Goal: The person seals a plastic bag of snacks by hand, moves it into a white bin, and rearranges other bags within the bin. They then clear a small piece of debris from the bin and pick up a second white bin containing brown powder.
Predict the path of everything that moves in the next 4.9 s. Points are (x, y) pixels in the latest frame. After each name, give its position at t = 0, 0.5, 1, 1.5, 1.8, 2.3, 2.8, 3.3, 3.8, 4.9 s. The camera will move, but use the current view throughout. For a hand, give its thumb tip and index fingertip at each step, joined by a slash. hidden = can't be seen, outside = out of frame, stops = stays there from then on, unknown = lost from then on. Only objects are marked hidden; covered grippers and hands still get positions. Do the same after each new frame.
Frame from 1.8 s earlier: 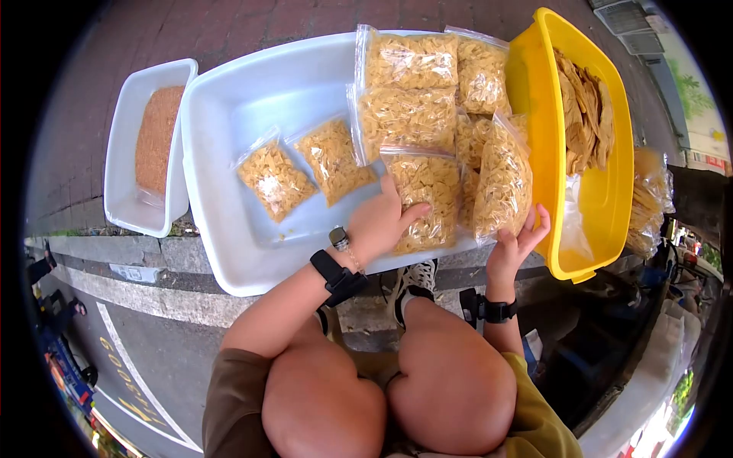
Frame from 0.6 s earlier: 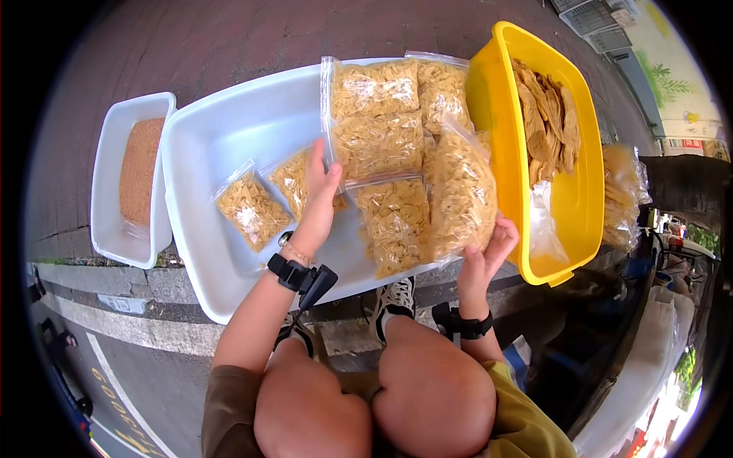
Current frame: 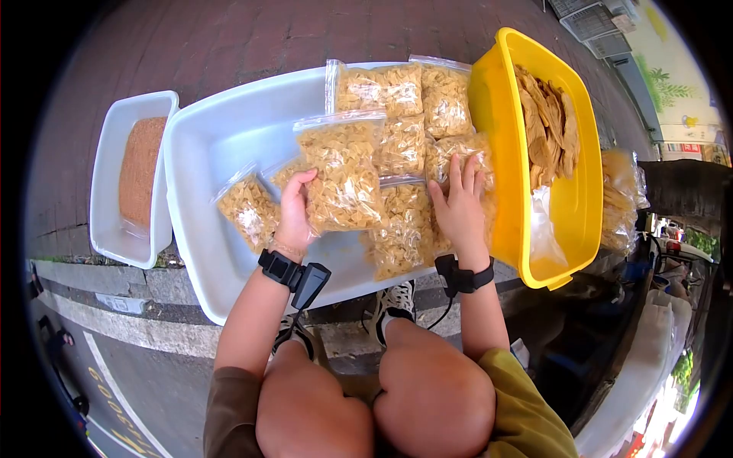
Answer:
clear zip bag of yellow snack flakes: (341, 172) (379, 192) (447, 82) (412, 82) (431, 90) (430, 96) stops
clear zip bag of yellow snack flakes: (249, 208) (249, 208) (256, 211) (253, 209) (246, 209) (337, 206) (443, 175) (448, 182) (441, 175) (416, 204)
clear zip bag of yellow snack flakes: (286, 175) (286, 175) (286, 175) (286, 175) (286, 175) (286, 175) (311, 190) (295, 170) (544, 148) (524, 159)
left hand: (313, 168)/(333, 161) (353, 195)/(354, 166) (271, 208)/(236, 185) (257, 202)/(229, 206) (256, 202)/(242, 190) (292, 180)/(312, 164) (311, 199)/(303, 203) (277, 189)/(270, 170) (426, 192)/(396, 160) (390, 142)/(376, 134)
right hand: (434, 180)/(457, 153) (383, 217)/(405, 169) (472, 80)/(470, 61) (430, 109)/(451, 65) (409, 96)/(459, 96) (381, 212)/(378, 169) (470, 187)/(452, 187) (456, 240)/(441, 229) (548, 178)/(559, 168) (536, 196)/(544, 188)

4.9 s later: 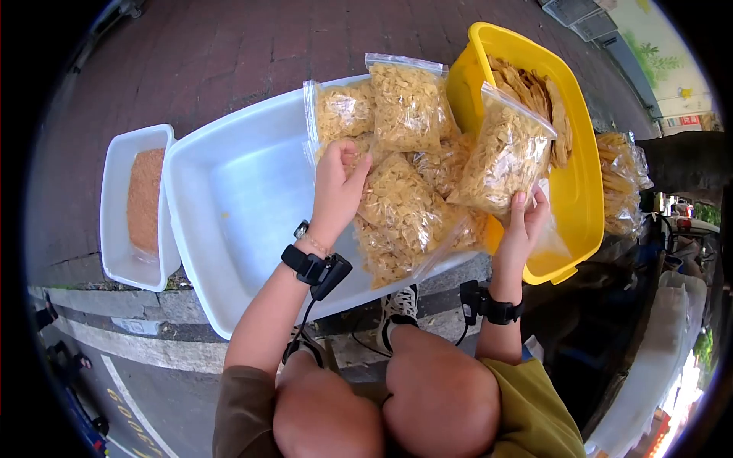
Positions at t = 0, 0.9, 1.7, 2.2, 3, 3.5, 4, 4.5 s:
clear zip bag of yellow snack flakes: (405, 103) (381, 97) stops
clear zip bag of yellow snack flakes: (409, 212) (409, 212) (411, 200) (396, 196) stops
clear zip bag of yellow snack flakes: (504, 155) (472, 138) (438, 146) (434, 145) (441, 148) stops
left hand: (368, 154)/(355, 148) (350, 146)/(326, 128) (374, 221)/(375, 176) (306, 263)/(298, 223) (197, 295)/(199, 288) (195, 299)/(201, 291) stops
right hand: (521, 191)/(531, 181) (511, 159)/(512, 139) (468, 146)/(457, 123) (442, 192)/(435, 150) (292, 241)/(288, 236) (339, 241)/(353, 249) (241, 242)/(249, 247) (226, 243)/(211, 215)

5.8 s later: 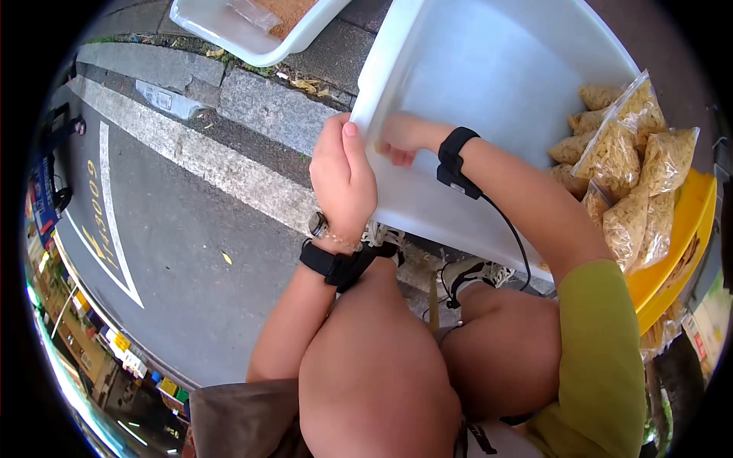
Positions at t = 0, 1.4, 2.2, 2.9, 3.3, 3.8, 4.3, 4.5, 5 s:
left hand: (348, 121)/(356, 119) (328, 198)/(333, 204) (344, 199)/(337, 201) (344, 198)/(343, 194) (345, 200)/(344, 194) (347, 203)/(345, 195) (173, 219)/(192, 205) (153, 239)/(168, 221) (288, 231)/(260, 157)
right hand: (389, 142)/(392, 153) (467, 114)/(468, 119) (417, 138)/(400, 126) (394, 169)/(385, 123) (387, 182)/(381, 135) (392, 159)/(368, 150) (393, 195)/(348, 181) (344, 178)/(294, 182) (269, 142)/(265, 155)

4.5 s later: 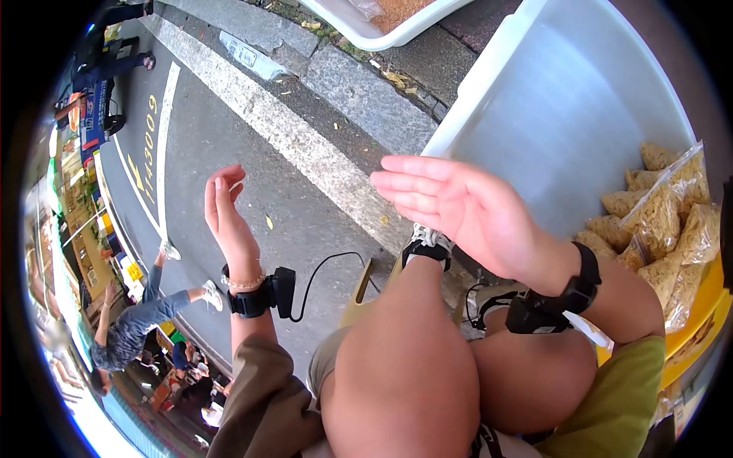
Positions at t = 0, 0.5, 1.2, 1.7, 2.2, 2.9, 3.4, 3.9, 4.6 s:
left hand: (219, 176)/(238, 164) (374, 202)/(360, 130) (352, 178)/(361, 169) (369, 181)/(376, 171) (331, 143)/(307, 135) (370, 207)/(357, 184) (383, 184)/(379, 160) (418, 162)/(410, 134) (422, 161)/(422, 134)
right hand: (443, 168)/(386, 161) (362, 120)/(348, 132) (502, 161)/(506, 123) (452, 184)/(454, 147) (503, 173)/(493, 138) (502, 189)/(476, 160) (509, 194)/(477, 171) (489, 168)/(459, 152) (460, 176)/(458, 146)

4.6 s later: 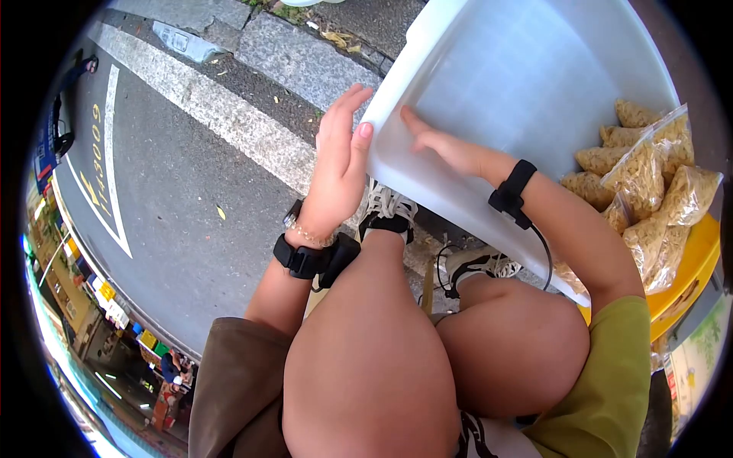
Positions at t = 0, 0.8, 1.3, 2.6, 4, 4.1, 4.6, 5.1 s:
left hand: (367, 122)/(366, 91) (312, 249)/(292, 153) (294, 179)/(271, 122) (321, 160)/(316, 135) (321, 150)/(327, 134) (320, 150)/(326, 133) (311, 152)/(319, 137) (324, 147)/(333, 132)
right hand: (416, 136)/(410, 103) (321, 121)/(277, 135) (283, 118)/(261, 130) (539, 187)/(536, 194) (447, 112)/(447, 119) (429, 98)/(424, 104) (515, 154)/(482, 151) (525, 167)/(500, 173)

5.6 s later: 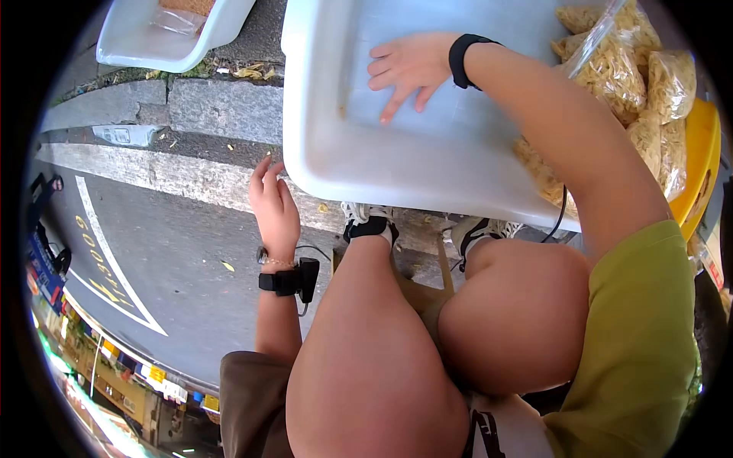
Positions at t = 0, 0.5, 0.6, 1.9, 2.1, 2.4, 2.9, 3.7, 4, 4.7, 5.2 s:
left hand: (279, 178)/(282, 162) (277, 181)/(281, 163) (281, 180)/(283, 161) (287, 179)/(291, 162) (288, 178)/(292, 162) (287, 178)/(290, 163) (246, 203)/(248, 187) (223, 213)/(198, 199) (277, 214)/(263, 195) (307, 230)/(303, 215) (304, 228)/(303, 214)
right hand: (418, 106)/(385, 117) (397, 87)/(364, 64) (399, 76)/(378, 40) (339, 129)/(341, 82) (333, 142)/(343, 105) (344, 126)/(337, 118) (343, 233)/(280, 198) (222, 184)/(220, 200) (196, 178)/(198, 218) (400, 122)/(342, 108) (389, 139)/(343, 132)

